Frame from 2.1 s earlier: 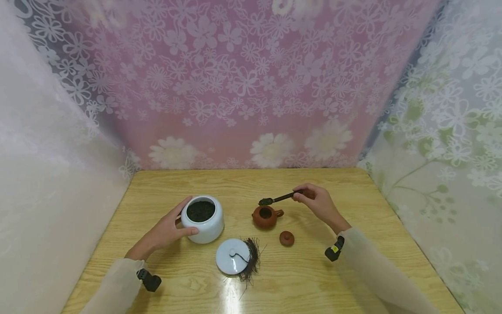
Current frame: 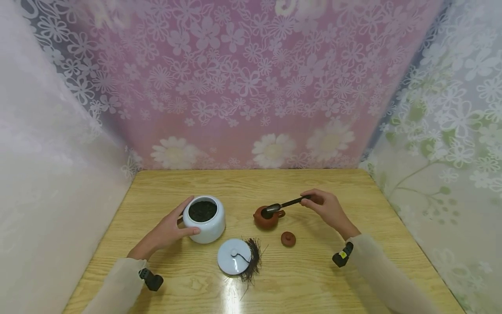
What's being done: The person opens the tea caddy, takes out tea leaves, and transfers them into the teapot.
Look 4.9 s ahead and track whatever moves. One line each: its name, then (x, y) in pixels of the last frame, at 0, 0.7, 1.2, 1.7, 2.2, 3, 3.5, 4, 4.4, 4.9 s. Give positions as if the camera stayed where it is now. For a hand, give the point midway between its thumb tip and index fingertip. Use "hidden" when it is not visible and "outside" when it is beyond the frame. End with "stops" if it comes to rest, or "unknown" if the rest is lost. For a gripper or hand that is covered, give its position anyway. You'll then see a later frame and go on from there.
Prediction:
dark wooden tea scoop: (288, 203) (309, 187) (324, 188) (326, 194) (326, 196) (325, 200) stops
right hand: (306, 199) (328, 185) (340, 188) (342, 193) (341, 198) (338, 207) (338, 211) (330, 200) (314, 201) (299, 215)

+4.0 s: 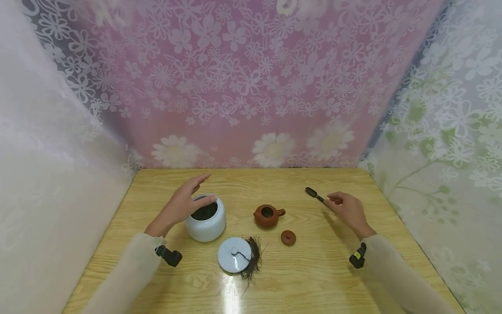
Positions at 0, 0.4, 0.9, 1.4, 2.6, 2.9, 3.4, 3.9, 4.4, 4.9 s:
small red clay teapot lid: (288, 237) (288, 237) (288, 237) (288, 237) (287, 226) (283, 211) (273, 206) (268, 210) stops
left hand: (219, 185) (240, 183) (263, 189) (272, 197) (271, 212) stops
right hand: (331, 199) (314, 200) (299, 214) (292, 231) (290, 223) (286, 209) (276, 204) (272, 207) stops

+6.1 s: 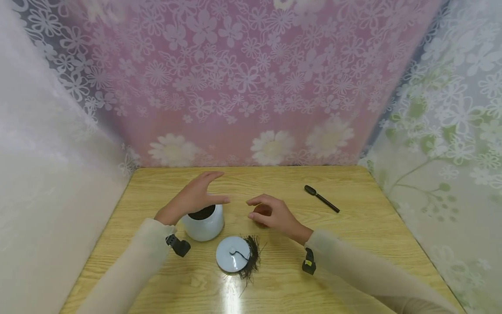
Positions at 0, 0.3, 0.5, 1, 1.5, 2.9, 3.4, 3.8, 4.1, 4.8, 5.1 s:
white tea caddy lid with tassel: (233, 254) (233, 254) (233, 254) (233, 254) (231, 254) (235, 237) (231, 215) (221, 202) (213, 198) (200, 204) (198, 205)
left hand: (233, 185) (217, 190) (212, 194) (205, 203) stops
right hand: (253, 210) (245, 222) (242, 230) (237, 245) (236, 252) (241, 233) (237, 211) (227, 199) (219, 194) (206, 199) (204, 201)

